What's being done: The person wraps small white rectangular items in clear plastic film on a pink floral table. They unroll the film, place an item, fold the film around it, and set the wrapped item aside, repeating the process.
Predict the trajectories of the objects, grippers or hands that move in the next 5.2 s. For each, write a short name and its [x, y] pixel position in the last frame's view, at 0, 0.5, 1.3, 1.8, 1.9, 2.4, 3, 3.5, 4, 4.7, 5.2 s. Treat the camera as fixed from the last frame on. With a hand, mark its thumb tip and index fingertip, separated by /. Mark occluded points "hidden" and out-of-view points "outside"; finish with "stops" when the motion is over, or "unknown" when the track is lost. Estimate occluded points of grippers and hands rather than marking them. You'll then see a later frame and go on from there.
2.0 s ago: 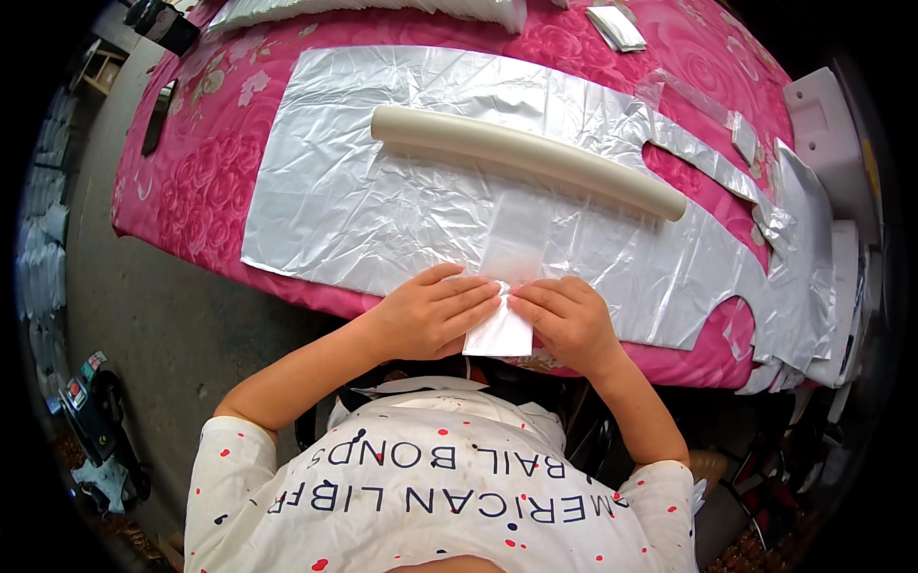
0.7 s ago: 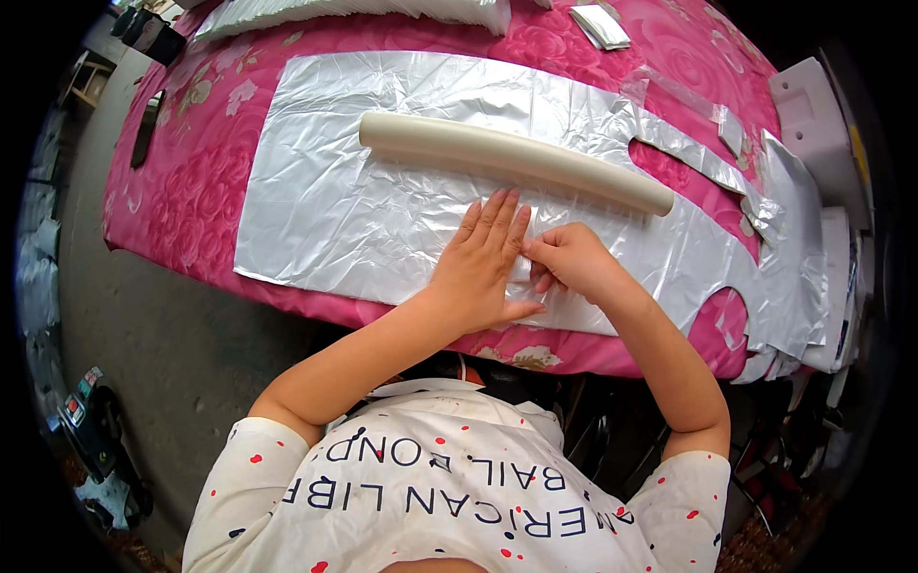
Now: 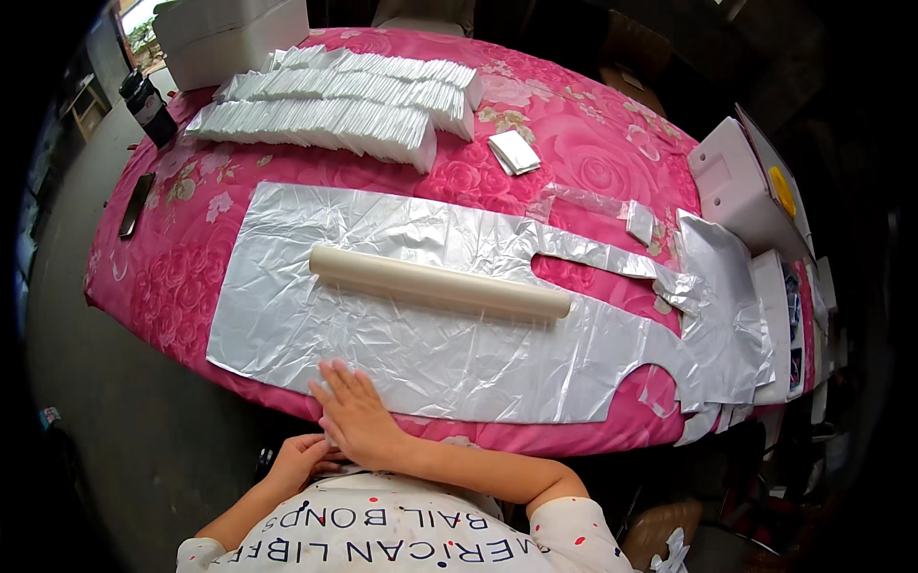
small folded white plastic packet: [428, 320] [416, 275] [518, 158] stops
long cream plastic tube: [439, 284] [439, 284] [441, 290] [441, 313] stops
white plastic apron sheets: [430, 318] [430, 318] [443, 327] [452, 327] [453, 328] [451, 328] [454, 329] [455, 327] [455, 326] [457, 323] [463, 324]
left hand: [327, 443]/[339, 440] [342, 417]/[346, 387] [426, 309]/[450, 274] [524, 284]/[538, 271] [526, 287]/[534, 281] [523, 290]/[524, 285] [525, 295]/[524, 289] [549, 308]/[543, 303] [549, 308]/[542, 302] [593, 302]/[595, 281] [610, 321]/[599, 317]
right hand: [328, 416]/[318, 378] [444, 278]/[449, 270] [546, 277]/[548, 274] [540, 293]/[543, 298] [538, 294]/[544, 301] [534, 295]/[537, 299] [553, 301]/[559, 308] [572, 307]/[573, 313] [606, 317]/[611, 322] [619, 319]/[624, 326] [624, 321]/[625, 325]

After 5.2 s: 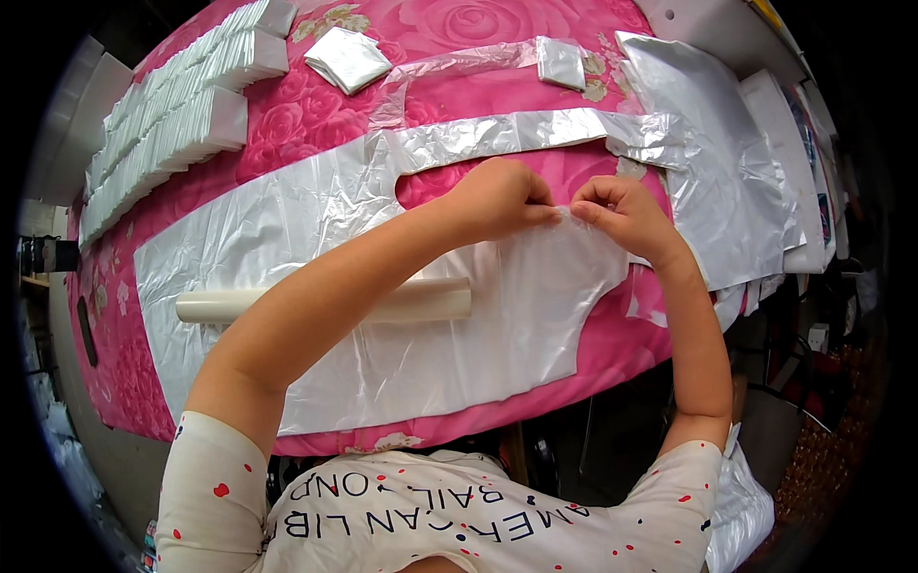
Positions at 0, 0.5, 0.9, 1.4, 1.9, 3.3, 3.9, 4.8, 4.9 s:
left hand: [551, 219]/[537, 215] [549, 225]/[550, 209] [412, 212]/[425, 178] [307, 263]/[309, 235] [322, 233]/[323, 213] [390, 185]/[382, 172] [468, 144]/[449, 120] [450, 182]/[444, 175] [445, 187]/[440, 180]
right hand: [572, 214]/[578, 215] [622, 236]/[649, 231] [653, 248]/[667, 226] [611, 171]/[612, 171] [423, 141]/[428, 145] [450, 108]/[440, 121] [489, 100]/[478, 118] [552, 115]/[540, 110] [563, 115]/[553, 109]

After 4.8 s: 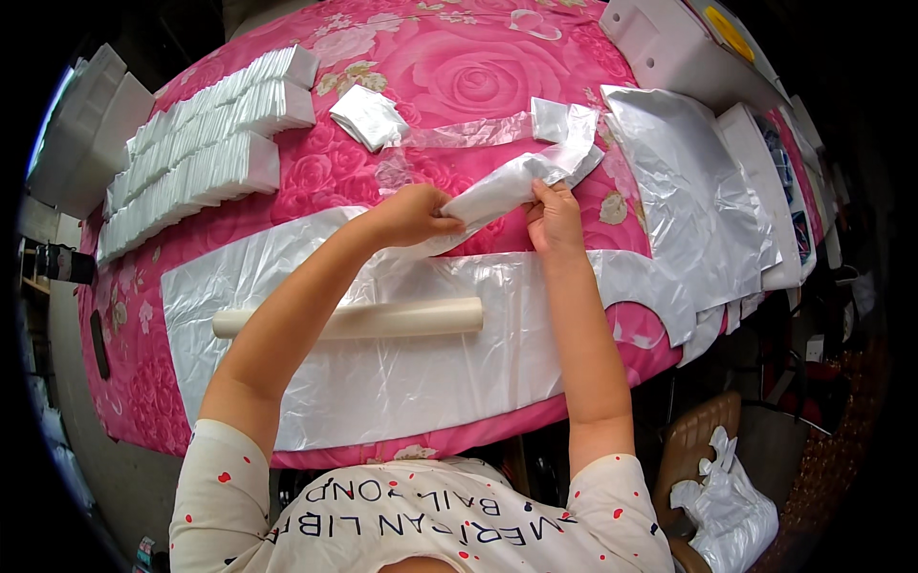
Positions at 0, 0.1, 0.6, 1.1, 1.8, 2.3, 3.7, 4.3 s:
long cream plastic tube: [344, 322] [344, 322] [344, 322] [339, 328] [410, 352] [420, 352] [419, 369] [420, 353]
white plastic apron sheets: [376, 327] [377, 326] [379, 327] [383, 288] stops
thin translucent plastic film: hidden hidden hidden hidden hidden [382, 289] [369, 347] [308, 330]
left hand: [459, 231]/[453, 224] [455, 235]/[450, 228] [463, 187]/[457, 153] [341, 350]/[355, 314] [439, 393]/[435, 344] [448, 393]/[445, 349] [452, 326]/[455, 323] [220, 359]/[223, 351]
right hand: [544, 170]/[534, 166] [553, 169]/[545, 164] [624, 151]/[620, 149] [532, 215]/[540, 183] [525, 323]/[534, 282] [667, 288]/[672, 277] [425, 403]/[436, 382] [438, 459]/[468, 444]

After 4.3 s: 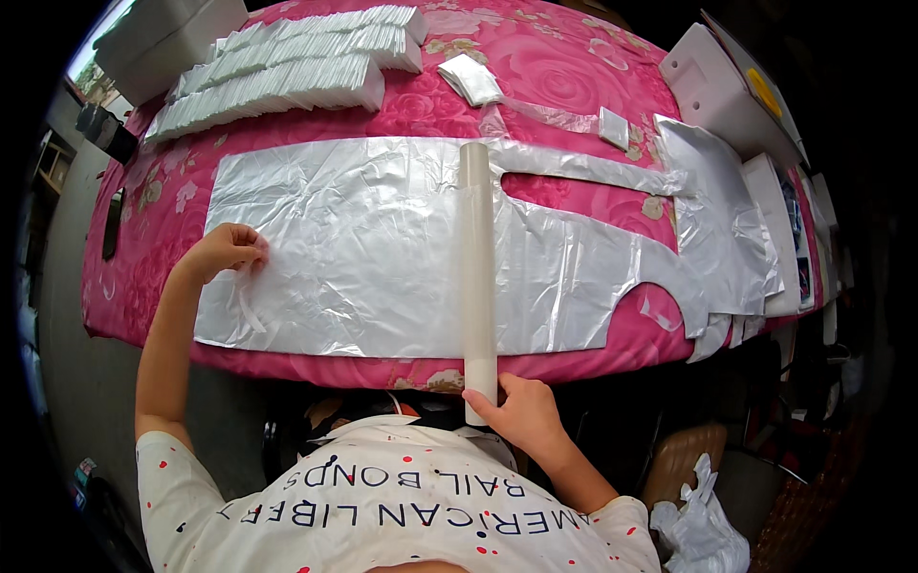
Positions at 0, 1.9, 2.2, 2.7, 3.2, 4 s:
long cream plastic tube: [478, 281] [480, 274] [480, 274] [471, 281] [252, 279] [207, 274]
thin translucent plastic film: [359, 249] [334, 227] [339, 232] [324, 242] [240, 261] [208, 252]
left hand: [255, 253]/[260, 248] [465, 288]/[465, 241] [472, 290]/[474, 242] [379, 278]/[376, 224] [172, 347]/[183, 319] [234, 387]/[246, 354]
right hand: [468, 396]/[494, 392] [274, 205]/[271, 197] [228, 275]/[226, 236] [493, 330]/[479, 276] [253, 337]/[234, 310] [187, 233]/[212, 214]

